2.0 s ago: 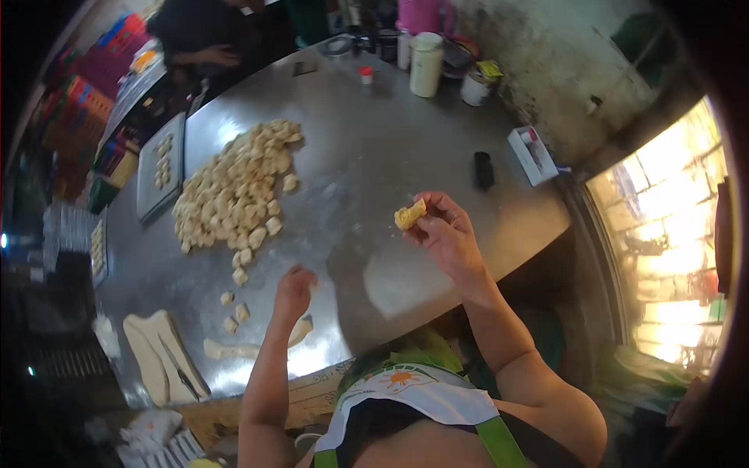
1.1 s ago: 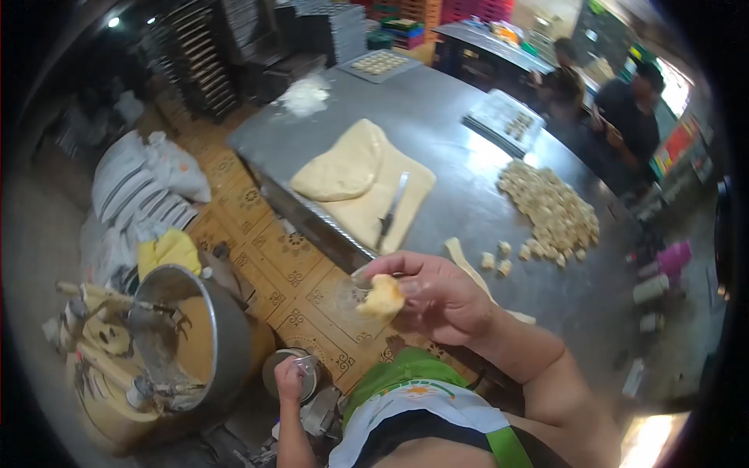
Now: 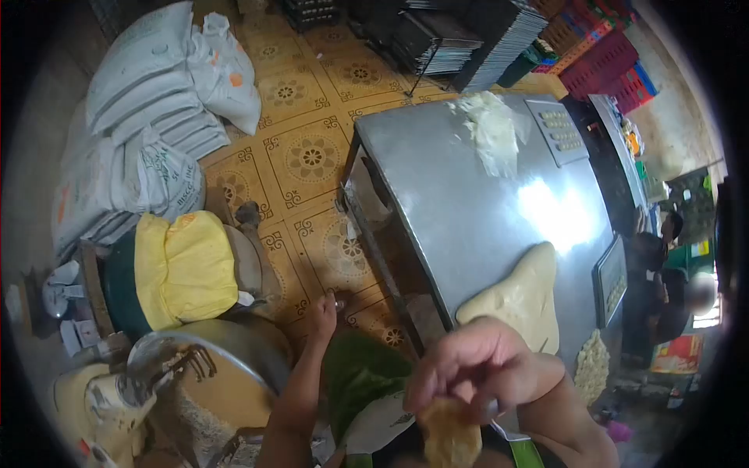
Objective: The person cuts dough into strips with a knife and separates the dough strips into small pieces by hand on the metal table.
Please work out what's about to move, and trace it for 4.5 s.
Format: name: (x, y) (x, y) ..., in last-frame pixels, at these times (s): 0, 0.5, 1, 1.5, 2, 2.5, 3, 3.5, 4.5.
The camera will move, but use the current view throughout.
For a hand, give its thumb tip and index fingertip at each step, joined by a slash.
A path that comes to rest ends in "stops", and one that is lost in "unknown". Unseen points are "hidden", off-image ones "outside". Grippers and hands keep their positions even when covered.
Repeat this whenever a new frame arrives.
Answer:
piece of golden bread: (451, 435) (546, 377) (603, 320) (634, 278) (555, 462) outside (545, 454) (558, 445) (558, 445)
left hand: (332, 292)/(329, 310) (355, 209)/(362, 213) (382, 193)/(379, 196) (354, 273)/(354, 275) (400, 370)/(397, 356) (505, 442)/(503, 436) (516, 456)/(515, 449) (523, 464)/(522, 456) (536, 435)/(538, 425)
right hand: (465, 417)/(405, 387) (436, 163)/(368, 139) (479, 114)/(437, 118) (646, 280)/(620, 256) (554, 467)/(561, 457) outside (548, 455)/(547, 454) (562, 455)/(562, 455) outside

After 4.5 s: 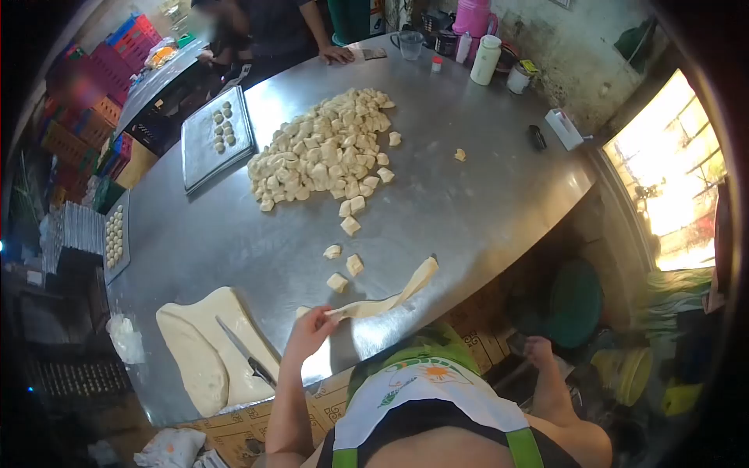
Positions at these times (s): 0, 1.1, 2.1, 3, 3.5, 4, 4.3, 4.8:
long dough strip: (377, 307) (389, 304) (347, 304) (349, 312) (351, 318) (336, 322) (341, 305) (341, 312)
left hand: (336, 321)/(330, 306) (342, 323)/(331, 304) (354, 296)/(348, 278) (348, 293)/(347, 276) (355, 292)/(352, 274) (364, 312)/(365, 294) (354, 302)/(353, 285) (338, 295)/(334, 277)
right hand: (534, 339)/(535, 334) (430, 275)/(424, 262) (350, 308)/(340, 296) (345, 307)/(342, 294) (363, 292)/(360, 269) (365, 283)/(372, 272) (344, 309)/(350, 296) (341, 313)/(340, 299)

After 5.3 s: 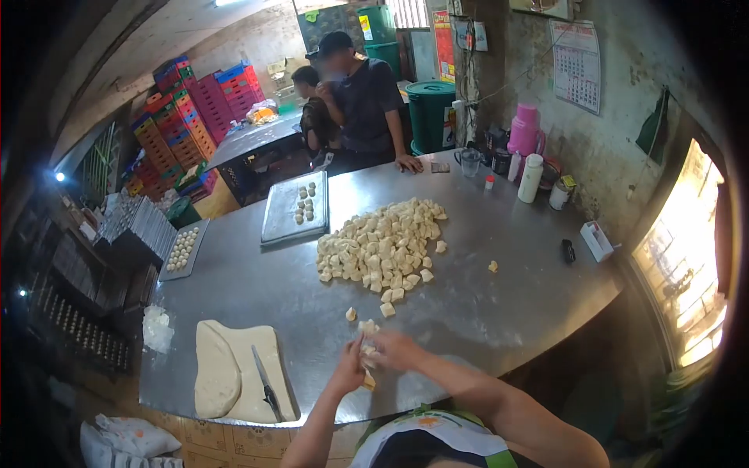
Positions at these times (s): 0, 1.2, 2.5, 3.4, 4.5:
long dough strip: (366, 372) (367, 376) (366, 356) (371, 361) hidden
left hand: (364, 353)/(366, 341) (369, 352)/(369, 335) (371, 348)/(370, 334) (366, 367)/(370, 355) (363, 330)/(355, 313)
right hand: (370, 355)/(377, 343) (371, 350)/(373, 335) (368, 359)/(369, 345) (370, 349)/(376, 338) (378, 321)/(376, 302)

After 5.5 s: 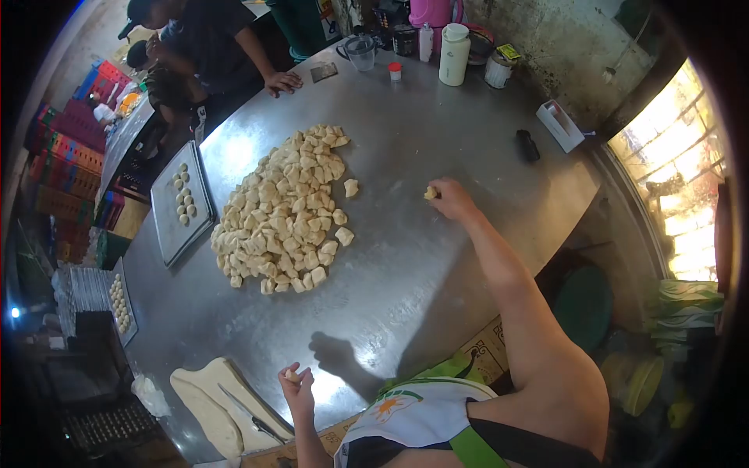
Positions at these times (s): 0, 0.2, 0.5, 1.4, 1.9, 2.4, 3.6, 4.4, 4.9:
piece of golden bread: (431, 193) (424, 191) (345, 362) outside outside (193, 442) outside outside hidden
small dough scrap: (290, 376) (299, 392) (298, 397) (273, 431) (272, 431) (246, 429) (271, 467) (212, 429) (214, 425)
left hand: (310, 374)/(294, 368) (317, 391)/(302, 385) (315, 397)/(301, 390) (285, 431)/(274, 426) (284, 429)/(273, 424) (260, 433)/(250, 426) outside/(274, 466) (223, 435)/(214, 429) (224, 428)/(215, 424)
right hand: (432, 201)/(431, 186) (423, 202)/(425, 190) (370, 386)/(332, 348) unknown

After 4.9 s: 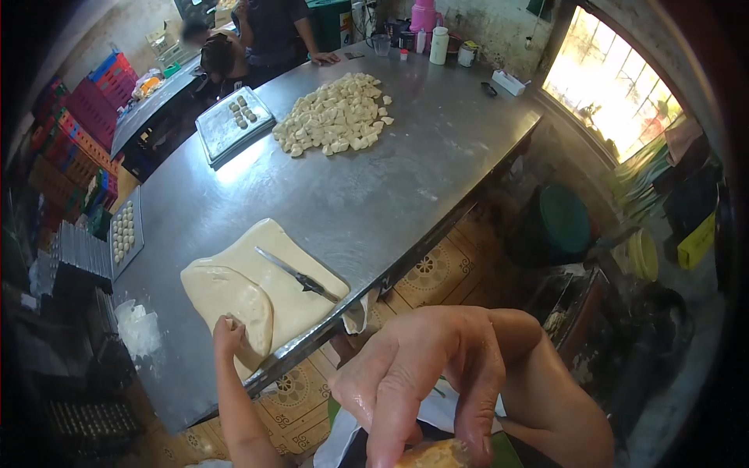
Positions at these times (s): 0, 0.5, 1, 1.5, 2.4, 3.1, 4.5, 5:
black-handled knife: (296, 275) (296, 275) (291, 261) (268, 248) (345, 303) (308, 278) (401, 335) (268, 291)
left hand: (243, 327)/(231, 322) (245, 329)/(235, 324) (243, 329)/(234, 324) (242, 326)/(233, 322) (244, 324)/(235, 321) (242, 323)/(235, 322) (241, 322)/(235, 320) (257, 298)/(254, 292)
right hand: (490, 458)/outside (217, 349)/(157, 341) (300, 272)/(303, 266) (279, 269)/(271, 248) (368, 334)/(354, 311) (330, 302)/(313, 278) (412, 349)/(398, 326) (268, 287)/(261, 263)

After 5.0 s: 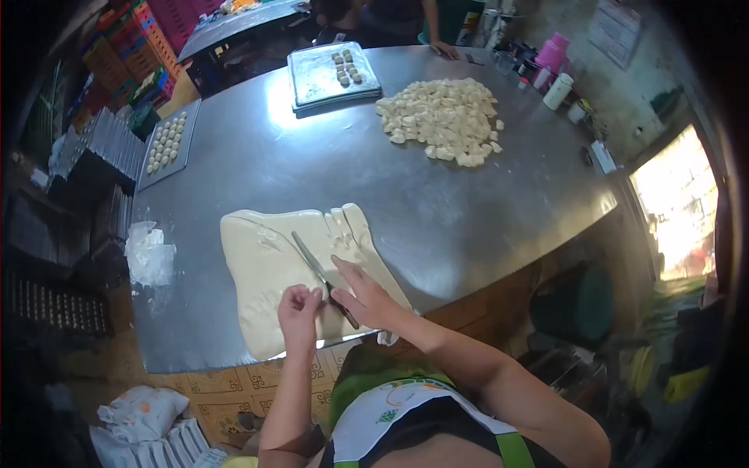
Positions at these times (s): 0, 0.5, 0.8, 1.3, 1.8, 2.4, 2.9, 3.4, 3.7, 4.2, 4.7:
long dough strip: (377, 260) (376, 261) (400, 261) (472, 244) (474, 248) (438, 256) (431, 255) (438, 250) (431, 258) (443, 230) (451, 249)
left hand: (320, 295)/(318, 286) (360, 294)/(354, 277) (389, 268)/(375, 250) (450, 262)/(446, 238) (501, 223)/(498, 209) (492, 246)/(489, 237) (467, 244)/(464, 228) (471, 231)/(472, 213) (479, 246)/(482, 241) (438, 235)/(436, 215) (466, 227)/(466, 216)
right hand: (339, 290)/(340, 259) (345, 212)/(354, 206) (423, 250)/(429, 237) (527, 228)/(535, 215) (508, 213)/(504, 204) (477, 229)/(476, 216) (479, 234)/(474, 217) (476, 236)/(472, 222) (476, 228)/(478, 217) stops

